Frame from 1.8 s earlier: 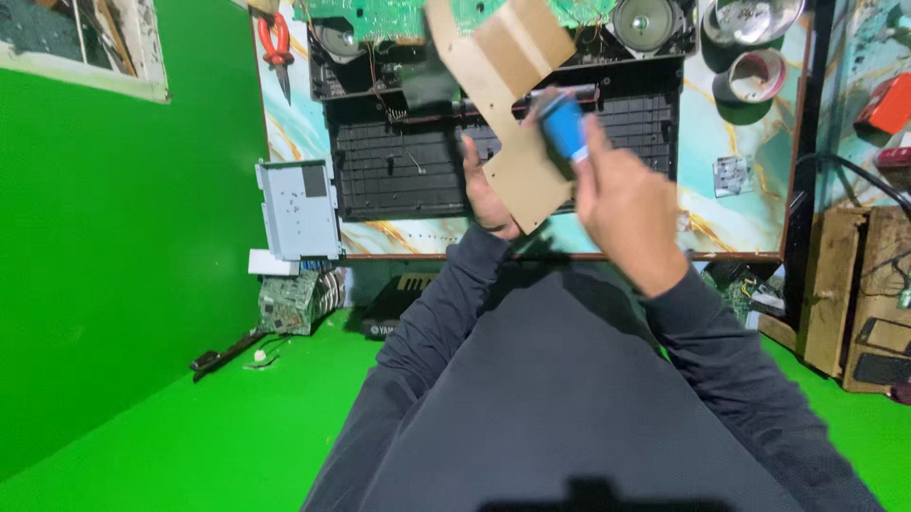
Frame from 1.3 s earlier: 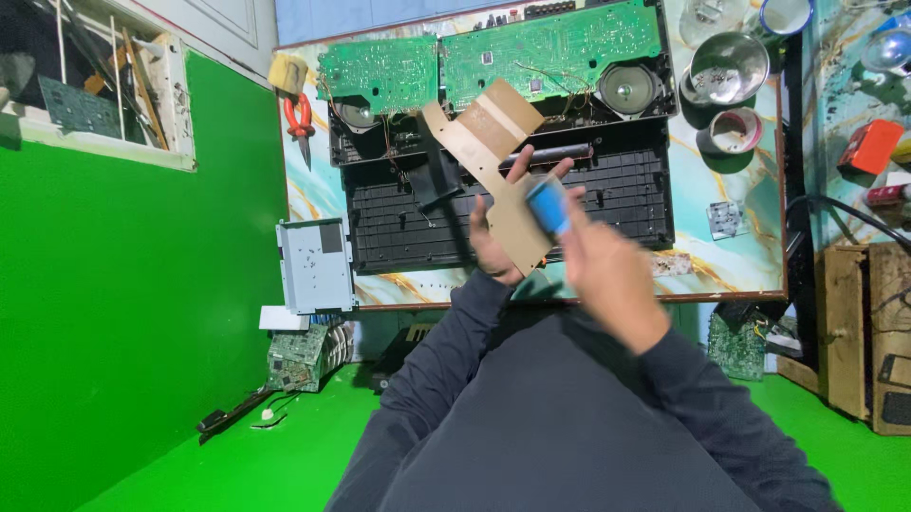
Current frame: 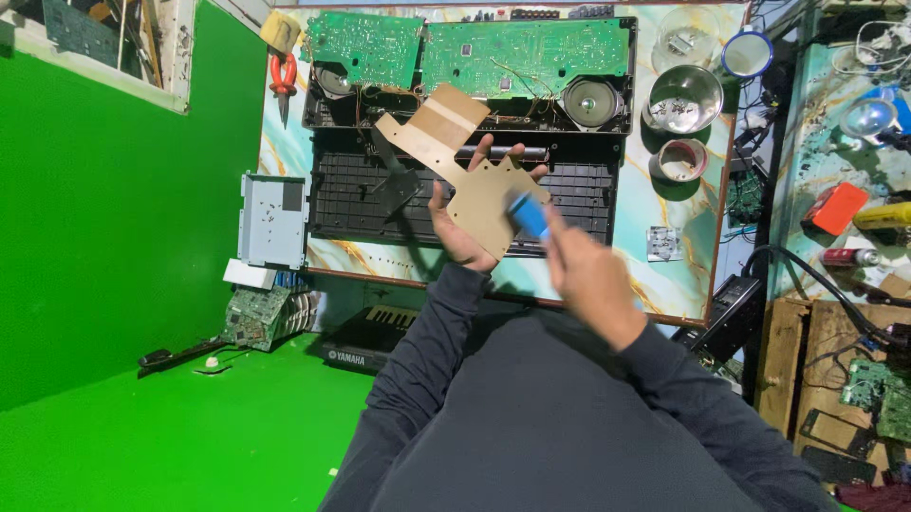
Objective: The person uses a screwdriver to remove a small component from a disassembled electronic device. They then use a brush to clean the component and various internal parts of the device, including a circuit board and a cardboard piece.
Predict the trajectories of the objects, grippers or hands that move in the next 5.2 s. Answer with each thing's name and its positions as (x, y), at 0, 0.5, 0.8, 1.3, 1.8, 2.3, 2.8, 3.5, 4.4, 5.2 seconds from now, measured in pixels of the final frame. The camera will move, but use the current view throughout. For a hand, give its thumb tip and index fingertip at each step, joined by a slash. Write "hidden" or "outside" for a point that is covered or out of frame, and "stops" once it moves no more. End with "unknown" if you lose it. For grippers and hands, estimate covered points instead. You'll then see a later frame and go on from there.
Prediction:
blue-handled cleaning brush: (544, 235) (543, 247) (544, 247) (543, 245) (545, 247) (549, 247) (547, 250) (563, 227) (550, 202) (554, 234)
left hand: (434, 183)/(491, 134) (438, 183)/(496, 135) (440, 182)/(498, 138) (439, 181)/(498, 139) (441, 182)/(498, 139) (442, 183)/(500, 141) (442, 187)/(500, 144) (446, 187)/(502, 146) (456, 186)/(514, 151) (440, 191)/(510, 151)
right hand: (545, 244)/(546, 205) (543, 256)/(545, 215) (543, 257)/(545, 217) (545, 256)/(546, 217) (545, 256)/(548, 219) (547, 255)/(548, 226) (546, 258)/(548, 232) (563, 238)/(566, 212) (547, 209)/(557, 206) (556, 243)/(562, 234)

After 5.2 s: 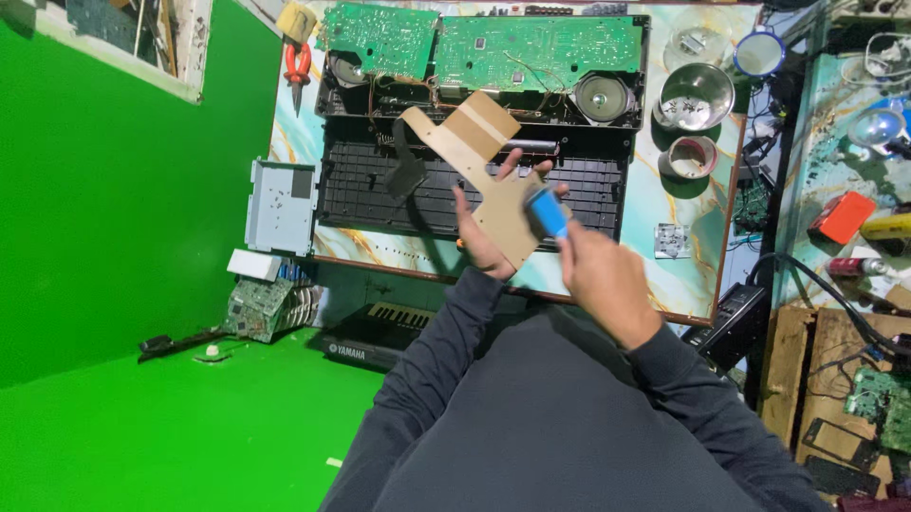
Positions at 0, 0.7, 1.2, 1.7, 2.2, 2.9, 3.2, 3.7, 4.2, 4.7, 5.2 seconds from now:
foil-backed cardboard shield: (485, 183) (510, 178) (530, 175) (521, 159) (562, 154) (539, 166) (540, 174) (519, 181) (508, 165) (514, 163) (518, 162)
blue-handled cleaning brush: (561, 232) (612, 241) (631, 232) (607, 247) (597, 266) (609, 256) (620, 247) (596, 254) (552, 255) (584, 222) (549, 252)
left hand: (450, 186)/(521, 150) (488, 173)/(552, 147) (465, 183)/(503, 157) (514, 164)/(499, 132) (511, 174)/(504, 173) (538, 196)/(546, 197) (528, 204)/(545, 191) (502, 200)/(547, 170) (483, 191)/(539, 156) (492, 186)/(543, 163) (492, 181)/(546, 160)
right hand: (562, 241)/(569, 233) (598, 218)/(585, 227) (613, 214)/(599, 204) (593, 254)/(574, 209) (609, 216)/(586, 230) (616, 217)/(607, 237) (599, 225)/(599, 232) (573, 238)/(571, 245) (556, 266)/(559, 250) (581, 230)/(593, 227) (550, 259)/(561, 247)

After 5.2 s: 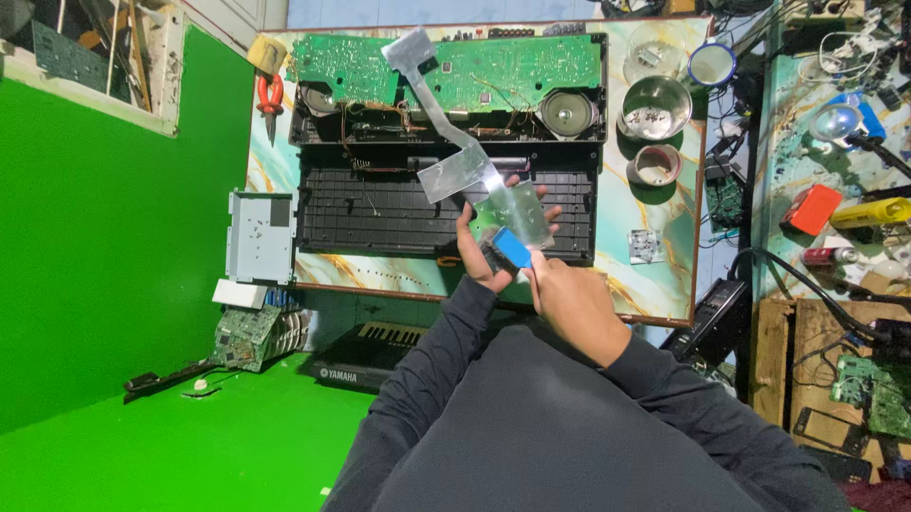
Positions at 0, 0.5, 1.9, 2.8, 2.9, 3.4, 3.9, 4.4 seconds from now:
foil-backed cardboard shield: (491, 181) (491, 180) (492, 189) (495, 188) (494, 188) (500, 192) (509, 198) (495, 196)
blue-handled cleaning brush: (528, 266) (548, 261) (544, 264) (529, 273) (541, 258) (533, 260) (562, 225) (537, 283)
left hand: (467, 200)/(518, 176) (469, 202)/(519, 178) (470, 209)/(519, 185) (476, 211)/(522, 180) (476, 212)/(521, 180) (497, 224)/(530, 186) (489, 216)/(530, 191) (468, 210)/(514, 182)
right hand: (529, 273)/(539, 261) (546, 267)/(557, 240) (544, 270)/(549, 245) (529, 280)/(542, 273) (541, 269)/(543, 255) (532, 267)/(547, 263) (554, 231)/(571, 240) (537, 290)/(556, 289)

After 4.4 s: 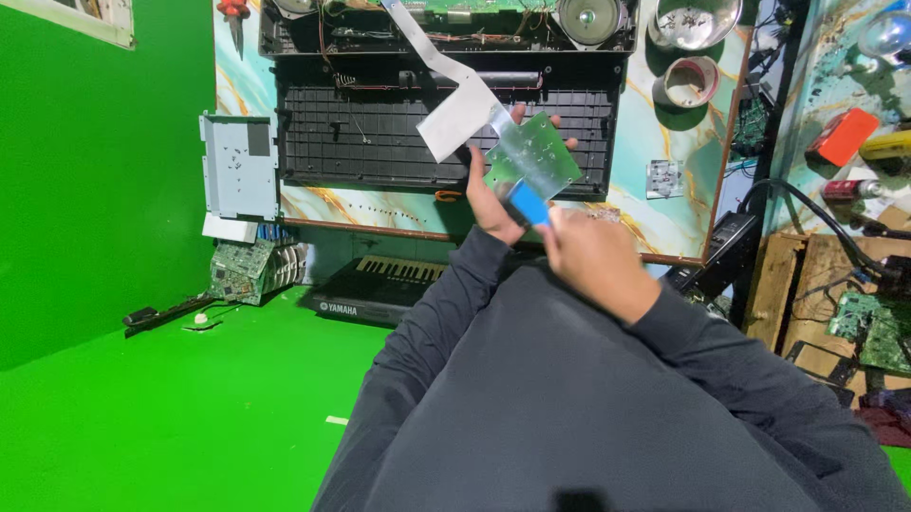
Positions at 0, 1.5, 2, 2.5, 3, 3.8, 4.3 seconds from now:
foil-backed cardboard shield: (501, 122) (501, 134) (446, 132) (415, 119) (402, 112) (403, 116) (400, 128)
blue-handled cleaning brush: (544, 223) (563, 147) (510, 149) (458, 143) (429, 152) (404, 160) (421, 141)
left hand: (470, 139)/(524, 105) (402, 167)/(463, 139) (364, 101)/(421, 81) (343, 89)/(399, 66) (339, 87)/(393, 65) (346, 97)/(395, 73) (347, 104)/(401, 87)
right hand: (544, 231)/(564, 229) (547, 155)/(550, 154) (488, 151)/(504, 143) (452, 143)/(464, 148) (425, 155)/(436, 150) (402, 164)/(414, 151) (416, 145)/(429, 148)

